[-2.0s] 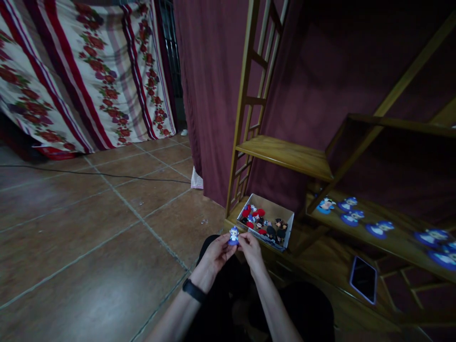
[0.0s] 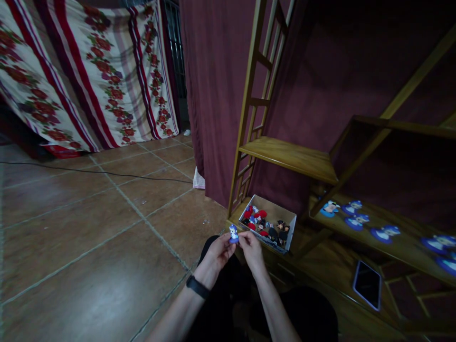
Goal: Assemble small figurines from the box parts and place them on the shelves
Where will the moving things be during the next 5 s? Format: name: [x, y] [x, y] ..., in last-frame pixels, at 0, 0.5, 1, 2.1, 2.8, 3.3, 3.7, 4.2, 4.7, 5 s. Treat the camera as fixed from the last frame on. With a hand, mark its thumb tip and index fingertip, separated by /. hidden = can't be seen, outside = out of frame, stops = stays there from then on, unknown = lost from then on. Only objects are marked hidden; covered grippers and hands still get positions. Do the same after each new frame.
purple and white figurine on a round base: [234, 234] [237, 235] [241, 233] [241, 236] [243, 237] [242, 236] [244, 235] [246, 235] [244, 230] [243, 235]
left hand: [232, 234]/[232, 233] [235, 235]/[235, 233] [237, 235]/[237, 230] [237, 235]/[237, 236] [242, 238]/[240, 238] [239, 237]/[235, 234] [242, 239]/[236, 230] [244, 239]/[241, 233] [240, 234]/[239, 228] [239, 237]/[239, 234]
right hand: [240, 236]/[238, 237] [240, 237]/[241, 237] [243, 236]/[244, 232] [245, 237]/[245, 240] [246, 238]/[246, 242] [247, 239]/[247, 235] [243, 240]/[245, 231] [246, 240]/[247, 232] [256, 239]/[253, 230] [252, 240]/[250, 234]

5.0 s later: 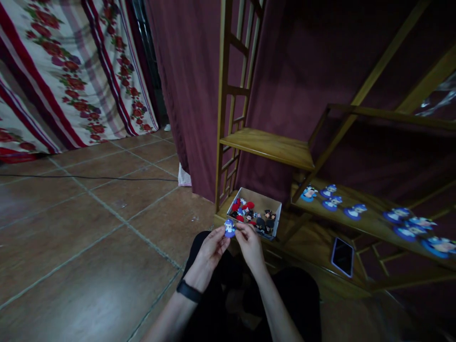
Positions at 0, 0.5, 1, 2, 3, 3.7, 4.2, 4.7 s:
purple and white figurine on a round base: [229, 228] [237, 230] [239, 229] [244, 227] [243, 225] [248, 224] [254, 228] [264, 230]
left hand: [225, 230]/[225, 228] [234, 234]/[232, 230] [237, 231]/[234, 228] [240, 231]/[236, 227] [239, 229]/[236, 224] [243, 231]/[244, 226] [249, 233]/[249, 226] [257, 238]/[256, 229]
right hand: [238, 232]/[236, 226] [242, 233]/[240, 235] [243, 234]/[241, 234] [244, 231]/[244, 230] [248, 229]/[246, 225] [253, 231]/[252, 225] [256, 233]/[256, 225] [265, 235]/[264, 224]

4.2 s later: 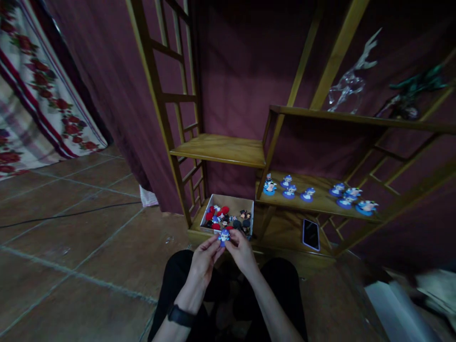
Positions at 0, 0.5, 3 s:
purple and white figurine on a round base: [224, 237] [234, 236] [306, 183]
left hand: [220, 244]/[219, 236] [229, 246]/[227, 237] unknown
right hand: [227, 242]/[226, 233] [235, 241]/[232, 231] [307, 185]/[302, 178]

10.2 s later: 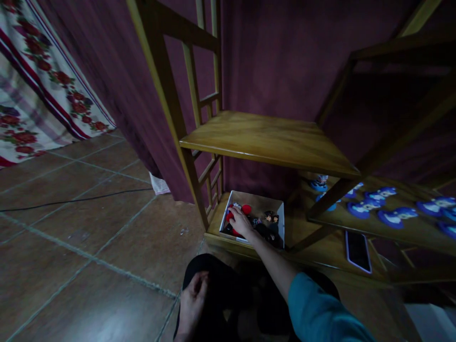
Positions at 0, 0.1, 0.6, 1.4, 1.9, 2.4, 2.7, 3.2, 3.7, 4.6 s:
small purple and white figurine body: hidden hidden hidden hidden [243, 223] [243, 223] [243, 223] [243, 223] [260, 221] [276, 224]
round purple base: hidden hidden [232, 217] [249, 216] [242, 231] stops
right hand: [232, 220]/[227, 210] [234, 222]/[228, 212] [245, 216]/[238, 214] [252, 217]/[247, 215] [251, 224]/[246, 223] [252, 225]/[245, 221] [252, 220]/[247, 219] [245, 223]/[240, 220] [262, 220]/[261, 215] [276, 220]/[275, 217]

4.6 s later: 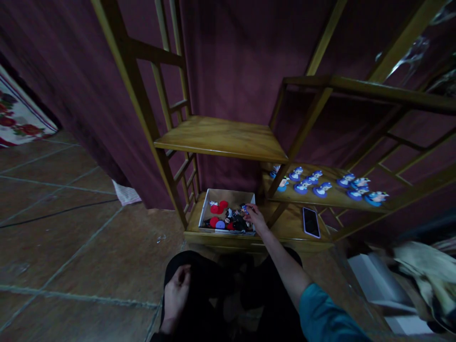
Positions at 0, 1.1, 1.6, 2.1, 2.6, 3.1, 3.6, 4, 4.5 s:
small purple and white figurine body: [244, 209] [247, 220] [247, 222] [247, 219] [247, 220] [242, 220] [238, 227] [236, 230] [234, 232]
round purple base: [220, 224] [220, 224] [220, 224] [221, 223] [221, 220] [224, 222] [228, 226] stops
left hand: [190, 273]/[191, 269] [210, 239]/[211, 239] [219, 223]/[222, 220] [224, 224]/[223, 222] [222, 222]/[219, 219] [226, 227]/[222, 224] [230, 232]/[227, 229] [231, 235]/[228, 230] [229, 236]/[227, 231]
right hand: [247, 208]/[246, 206] [248, 219]/[246, 215] [247, 222]/[248, 220] [248, 220]/[248, 221] [247, 219]/[248, 220] [244, 223]/[244, 219] [236, 228]/[236, 220] [236, 231]/[235, 222] [237, 232]/[235, 223]

